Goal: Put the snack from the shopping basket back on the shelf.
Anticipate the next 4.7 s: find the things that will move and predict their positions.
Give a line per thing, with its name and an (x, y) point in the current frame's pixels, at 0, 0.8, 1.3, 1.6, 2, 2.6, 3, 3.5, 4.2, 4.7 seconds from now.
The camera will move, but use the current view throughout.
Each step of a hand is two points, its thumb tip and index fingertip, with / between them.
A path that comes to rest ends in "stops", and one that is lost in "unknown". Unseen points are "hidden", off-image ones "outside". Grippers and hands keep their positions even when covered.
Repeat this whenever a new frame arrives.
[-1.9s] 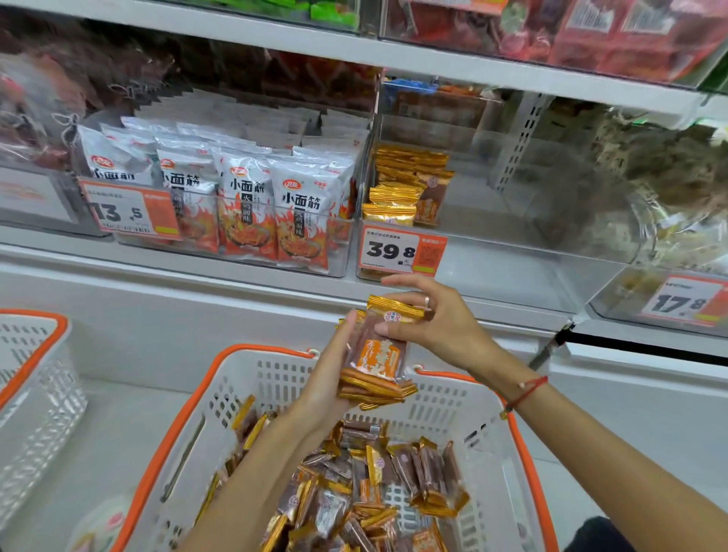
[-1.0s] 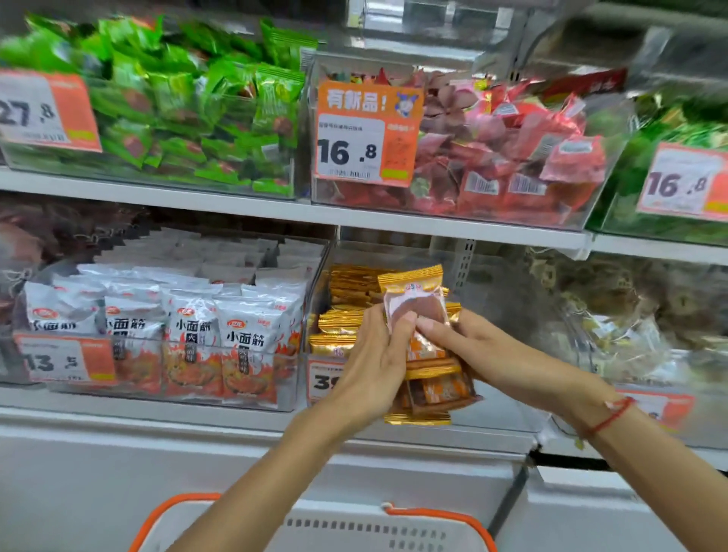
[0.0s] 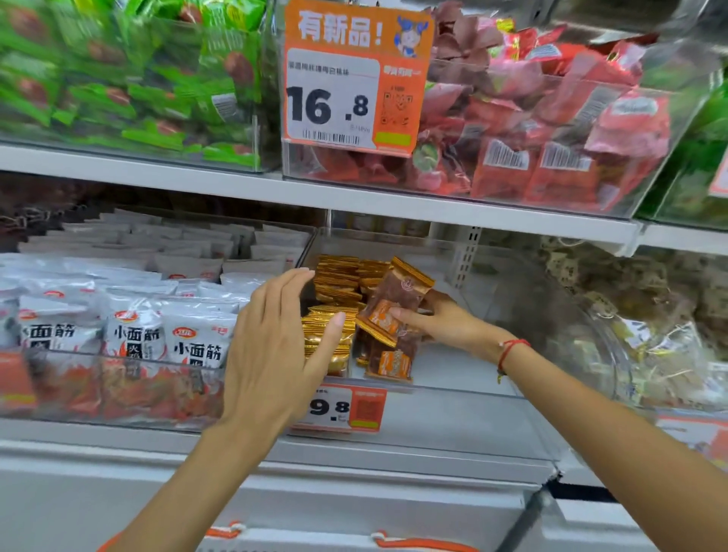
stack of gold-edged brown snack packets: (392, 319) (383, 335) (377, 331) (376, 335) stops
left hand: (338, 314)/(311, 275) (336, 354)/(291, 299) (335, 349)/(285, 298) (342, 356)/(289, 298) (349, 372)/(289, 297) (346, 373)/(287, 295) (329, 372)/(292, 293) outside outside outside
right hand: (388, 310)/(390, 297) (382, 341)/(388, 315) (376, 340)/(377, 313) (374, 334)/(380, 309) (377, 340)/(389, 321) (383, 338)/(391, 310) (411, 356)/(398, 330) outside outside outside

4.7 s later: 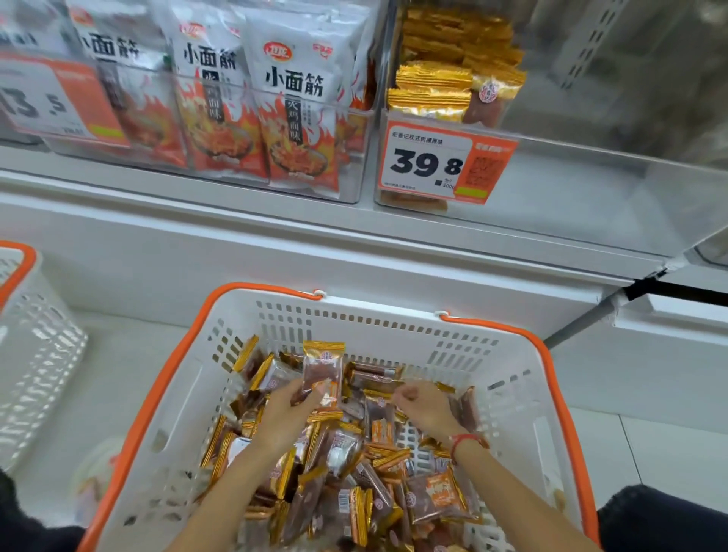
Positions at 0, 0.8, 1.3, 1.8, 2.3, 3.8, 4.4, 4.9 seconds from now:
stack of gold-edged brown snack packets: (323, 377) (349, 380) (330, 386) (343, 360) (432, 261) (490, 129) (493, 125) (501, 120)
left hand: (326, 384)/(335, 379) (328, 351)/(350, 361) (320, 371)/(336, 376) (343, 345)/(332, 339) (447, 213)/(440, 200) (455, 144)/(376, 22) (452, 146)/(378, 7) (220, 393)/(181, 351)
right hand: (392, 392)/(395, 411) (363, 378)/(370, 367) (435, 498)/(429, 463) (401, 345)/(390, 336) (436, 247)/(430, 194) (490, 137)/(509, 83) (498, 128)/(507, 44) (354, 372)/(336, 361)

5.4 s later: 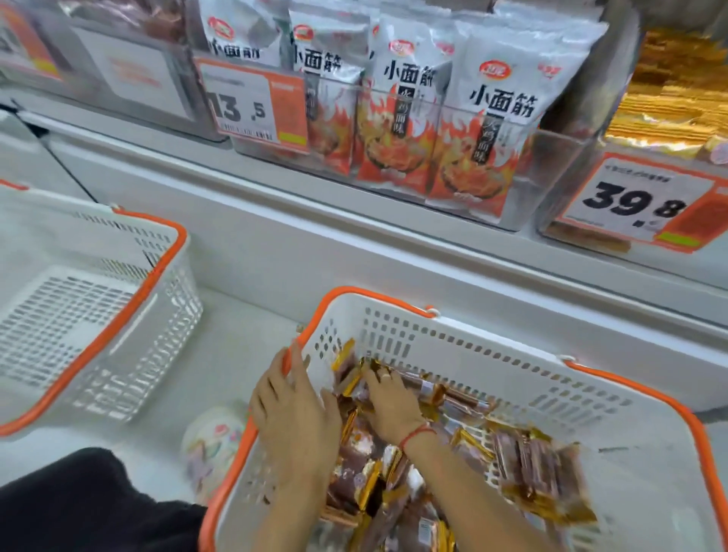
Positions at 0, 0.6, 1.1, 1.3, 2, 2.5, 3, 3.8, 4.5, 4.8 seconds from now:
stack of gold-edged brown snack packets: hidden hidden (401, 412) (368, 378) (384, 379) (402, 378) (420, 363) outside (684, 178) (710, 180)
left hand: (325, 395)/(292, 348) (319, 419)/(322, 358) (398, 423)/(388, 380) (368, 387)/(358, 392) (390, 376)/(387, 366) (412, 372)/(389, 349) (403, 358)/(402, 342) outside (706, 189)/(630, 26) (681, 192)/(633, 32)
right hand: (364, 408)/(366, 361) (371, 466)/(382, 420) (408, 423)/(403, 412) (422, 395)/(413, 382) (456, 373)/(454, 352) (430, 416)/(424, 379) (454, 376)/(460, 357) outside (703, 174)/outside outside

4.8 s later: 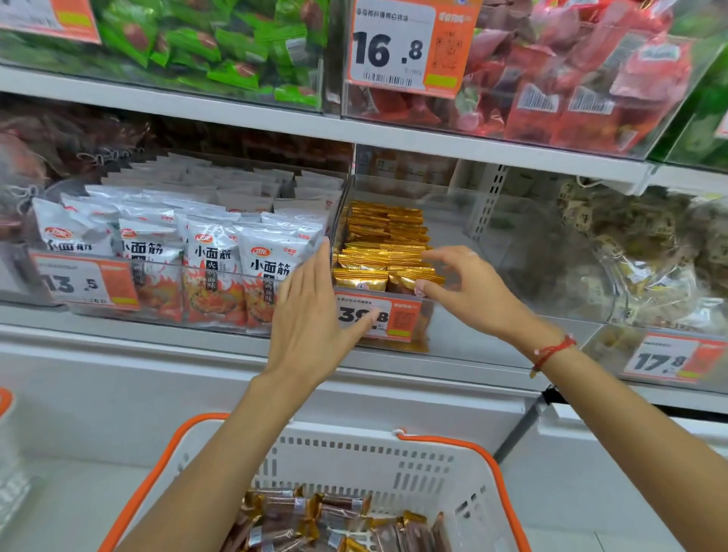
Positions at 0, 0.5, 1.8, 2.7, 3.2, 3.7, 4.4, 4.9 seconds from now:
stack of gold-edged brown snack packets: hidden hidden (228, 519) (221, 504) (232, 506) (328, 366) (417, 288) (425, 288)
gold-edged brown snack packet: hidden hidden hidden hidden (317, 535) (414, 352) (532, 285) (532, 286)
left hand: (380, 309)/(326, 232) (169, 526)/(148, 469) (220, 511)/(250, 507) (227, 484)/(218, 475) (227, 496)/(245, 489) (334, 360)/(331, 332) (421, 287)/(410, 249) (451, 279)/(425, 276)
right hand: (414, 285)/(420, 252) (303, 516)/(300, 479) outside outside/(282, 533) outside/(314, 543) (417, 351)/(399, 338) (534, 281)/(542, 290) (534, 283)/(540, 288)

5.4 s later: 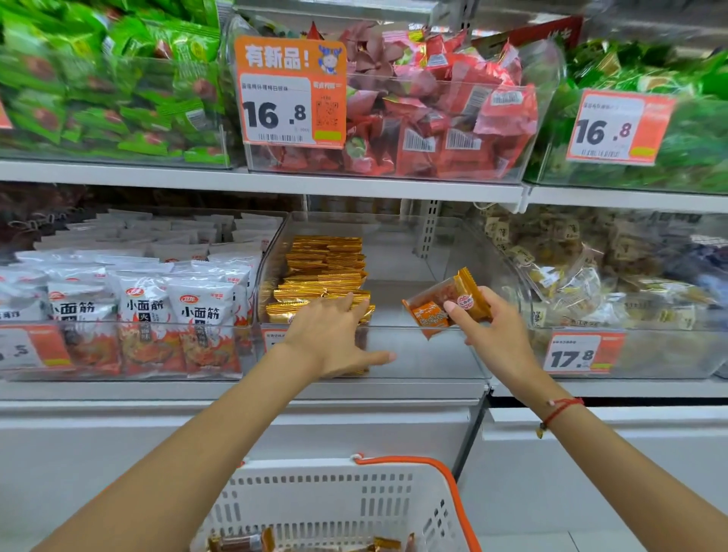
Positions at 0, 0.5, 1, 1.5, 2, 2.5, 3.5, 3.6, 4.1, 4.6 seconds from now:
gold-edged brown snack packet: (446, 303) (422, 279) (377, 254) (376, 258) (381, 267) (379, 255) stops
left hand: (393, 349)/(368, 295) (308, 283)/(287, 255) (289, 272)/(276, 256) (286, 275)/(273, 257) (289, 278)/(272, 260) stops
right hand: (448, 302)/(451, 302) (422, 280)/(429, 270) (373, 253)/(379, 261) (379, 257)/(389, 256) (388, 281)/(399, 252) (378, 251)/(389, 260) (387, 258)/(388, 257) (388, 254)/(390, 253) (383, 251)/(394, 257) (381, 277)/(381, 248)

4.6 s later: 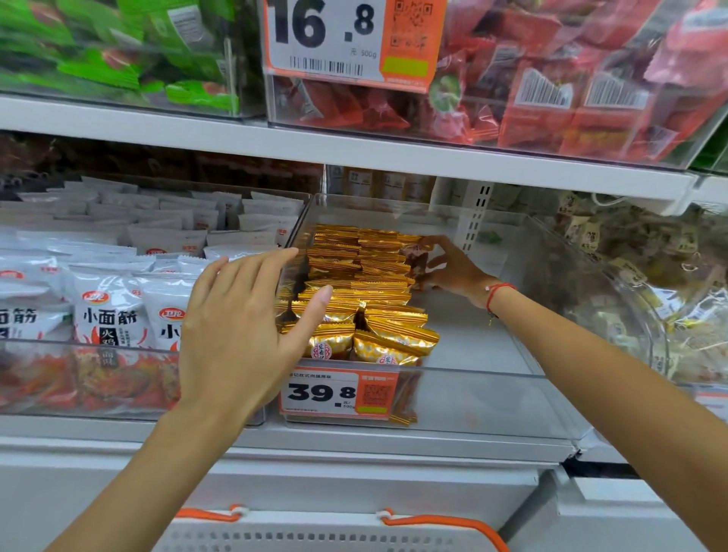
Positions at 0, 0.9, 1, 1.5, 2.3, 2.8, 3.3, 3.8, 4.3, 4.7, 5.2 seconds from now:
left hand: (323, 287)/(292, 261) (337, 473)/(326, 464) outside/(305, 538) outside outside outside outside outside outside outside outside
right hand: (421, 283)/(421, 245) (438, 525)/(407, 501) outside outside outside outside outside outside outside outside outside

